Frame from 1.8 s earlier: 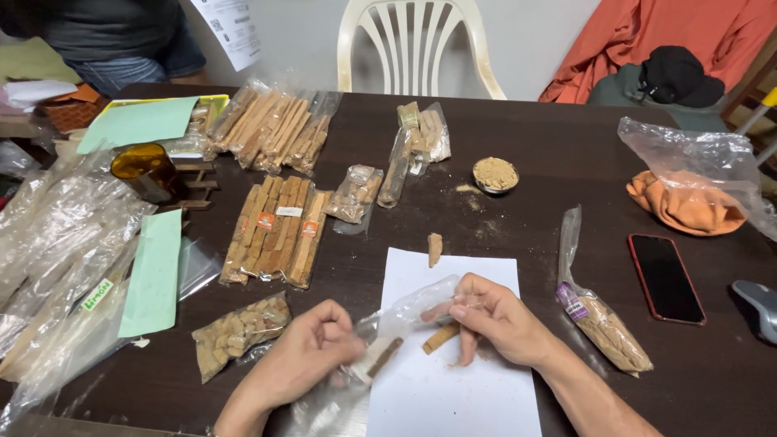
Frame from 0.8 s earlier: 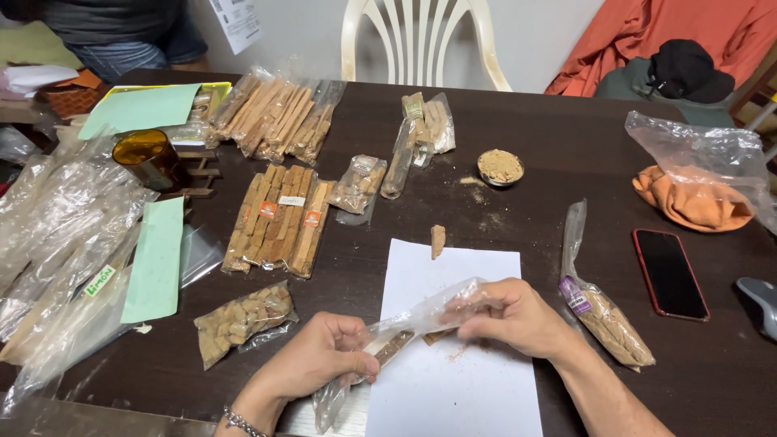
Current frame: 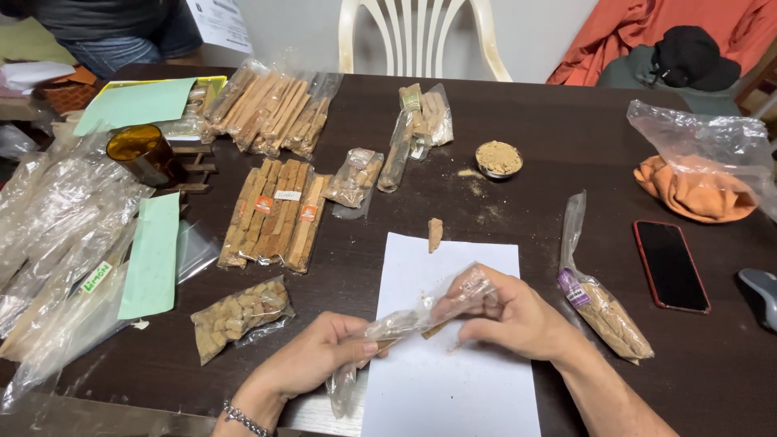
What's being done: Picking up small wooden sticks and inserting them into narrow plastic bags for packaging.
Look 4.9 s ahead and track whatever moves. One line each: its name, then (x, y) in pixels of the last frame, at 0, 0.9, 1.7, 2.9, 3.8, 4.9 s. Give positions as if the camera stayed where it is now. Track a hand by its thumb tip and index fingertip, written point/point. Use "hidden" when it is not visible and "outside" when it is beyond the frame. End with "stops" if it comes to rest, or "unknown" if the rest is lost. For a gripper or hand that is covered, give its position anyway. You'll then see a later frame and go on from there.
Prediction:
narrow clear plastic bag with purple label: (398, 328) (398, 328) (398, 328) (354, 302) (376, 295) (379, 285)
short dark brown stick: (388, 344) (402, 335) (411, 334) (446, 280) stops
left hand: (379, 346)/(381, 359) (386, 347)/(361, 358) (389, 342)/(397, 349) (330, 325)/(306, 281) (350, 325)/(362, 297) (358, 333)/(352, 290)
right hand: (456, 322)/(452, 308) (459, 309)/(423, 328) (458, 305)/(432, 336) (483, 263)/(473, 268) (460, 278)/(453, 242) (425, 257)/(438, 201)

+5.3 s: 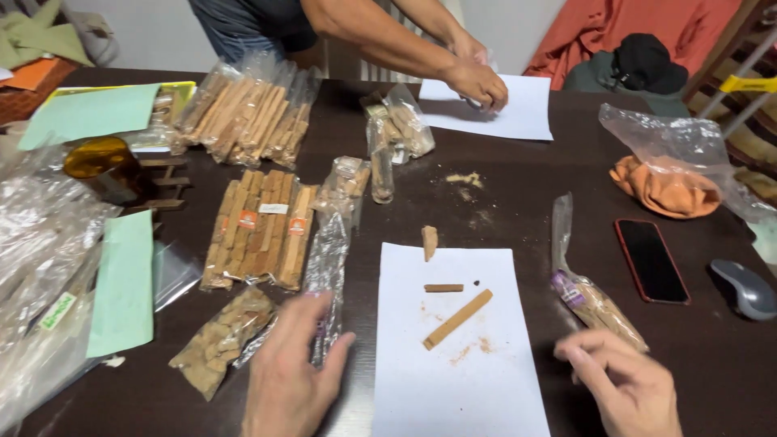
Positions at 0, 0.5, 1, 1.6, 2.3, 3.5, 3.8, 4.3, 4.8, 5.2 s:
narrow clear plastic bag with purple label: (325, 279) (316, 305) stops
purple-labelled bag of wood pieces: (583, 299) (583, 299) (583, 299) (583, 299) (570, 309) (513, 279) (490, 289) (454, 346) (433, 353) (425, 355)
long flat tan stick: (458, 318) (461, 313) (422, 310) (452, 325) (467, 319) hidden hidden (446, 329) stops
long flat orange-brown stick: hidden hidden (455, 322) (460, 350) stops
left hand: (349, 337)/(332, 297) (440, 333)/(442, 307) (399, 333)/(394, 298) (433, 342)/(424, 303) (479, 335)/(470, 298) (532, 269)/(509, 221) (488, 359)/(483, 318) (439, 415)/(431, 374) (407, 415)/(390, 386) (393, 420)/(383, 376)
right hand: (569, 351)/(572, 373) (539, 367)/(542, 330) (489, 315)/(472, 289) (501, 347)/(491, 317) (576, 346)/(589, 292) (503, 293)/(508, 283) (521, 252)/(528, 256) (558, 243)/(560, 243) (549, 264)/(549, 274) (557, 292)/(573, 285)

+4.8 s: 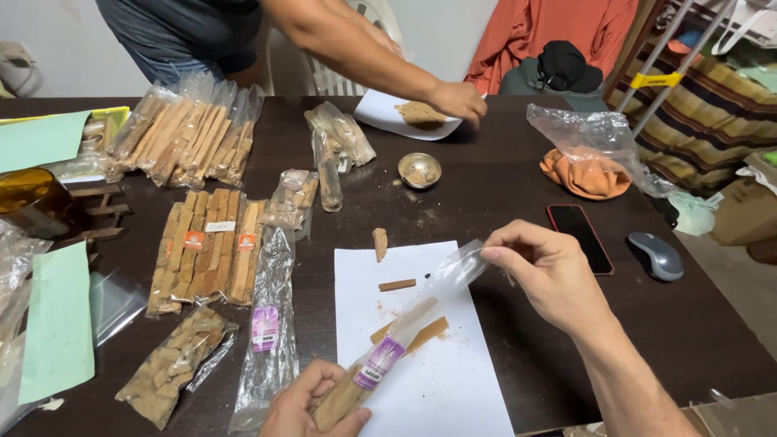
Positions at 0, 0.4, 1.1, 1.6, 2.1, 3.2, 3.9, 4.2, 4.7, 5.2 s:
purple-labelled bag of wood pieces: (391, 348) (383, 352) (373, 354) (371, 360) (362, 351) (361, 320) (368, 327) (379, 323) (370, 314) (417, 301)
left hand: (373, 414)/(354, 389) (360, 421)/(347, 380) (323, 414)/(309, 395) (323, 428)/(292, 417) (297, 400)/(294, 408) (287, 354)/(299, 342) (312, 375)/(307, 377) (310, 364)/(317, 368) (299, 358)/(302, 377) (356, 359)/(364, 361)
right hand: (485, 251)/(486, 260) (494, 276)/(507, 267) (490, 293)/(505, 284) (480, 288)/(499, 279) (452, 272)/(460, 264) (455, 277)/(447, 276) (456, 274)/(451, 266) (471, 255)/(469, 235) (507, 230)/(499, 214) (405, 342)/(401, 282)

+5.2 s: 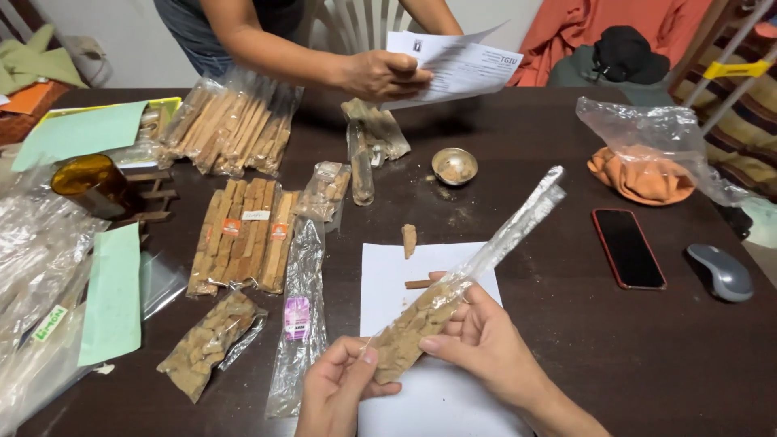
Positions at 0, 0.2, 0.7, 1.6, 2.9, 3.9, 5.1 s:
purple-labelled bag of wood pieces: (439, 301) (437, 306) (424, 317) (415, 318) (442, 326) (438, 341) (426, 336)
left hand: (374, 353)/(382, 356) (406, 381)/(382, 328) (419, 390)/(408, 356) (397, 368)/(408, 330) (407, 373)/(407, 335) (400, 394)/(413, 343) (388, 381)/(392, 342)
right hand: (423, 343)/(424, 280) (418, 350)/(420, 308) (415, 353)/(403, 309) (414, 358)/(410, 319) (427, 350)/(425, 300) (431, 358)/(424, 303) (539, 253)/(544, 242)

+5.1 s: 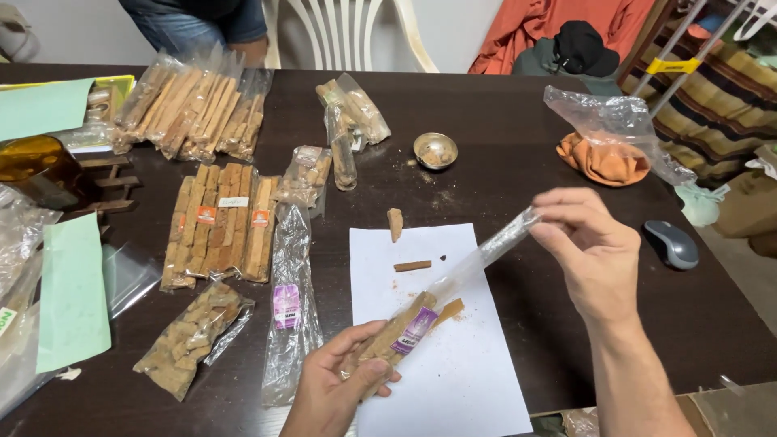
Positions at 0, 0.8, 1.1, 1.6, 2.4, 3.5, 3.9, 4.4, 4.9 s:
purple-labelled bag of wood pieces: (422, 316) (429, 329) (430, 321) (437, 328) (443, 333) (444, 344) (454, 341) (453, 338) (445, 340)
left hand: (386, 362)/(385, 325) (389, 367)/(396, 338) (390, 363)/(386, 344) (394, 362)/(412, 327) (401, 364)/(411, 342) (420, 384)/(437, 342) (427, 385)/(441, 352) (442, 389)/(439, 362) (429, 381)/(433, 353)
right hand: (529, 229)/(534, 218) (548, 236)/(553, 233) (539, 253)/(545, 241) (542, 251)/(541, 249) (566, 263)/(575, 271) (538, 288)/(509, 315) (536, 303)/(503, 342) (537, 311)/(501, 340) (529, 345)/(483, 339)

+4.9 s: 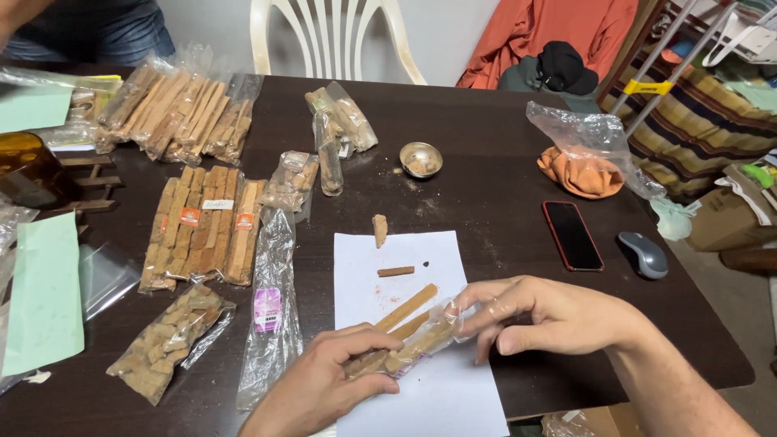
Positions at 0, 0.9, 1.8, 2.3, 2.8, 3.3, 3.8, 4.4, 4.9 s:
purple-labelled bag of wood pieces: (419, 344) (422, 343) (419, 336) (409, 349) (376, 359) (314, 391) (380, 355) (395, 329) (393, 325)
short thick tan stick: hidden hidden (436, 318) (424, 339) (427, 332) (409, 284) (410, 295) stops
left hand: (403, 385)/(408, 358) (394, 372)/(406, 361) (397, 360)/(402, 364) (396, 373)/(395, 366) (348, 395)/(349, 377) (284, 428)/(275, 417) (351, 379)/(359, 368) (390, 399)/(388, 328) (373, 343)/(410, 333)
right hand: (497, 348)/(455, 343) (514, 346)/(466, 336) (505, 298)/(469, 329) (490, 328)/(455, 350) (496, 321)/(471, 346) (455, 259)/(443, 279) (501, 309)/(507, 283) (499, 243)/(489, 228) (511, 257)/(492, 238)

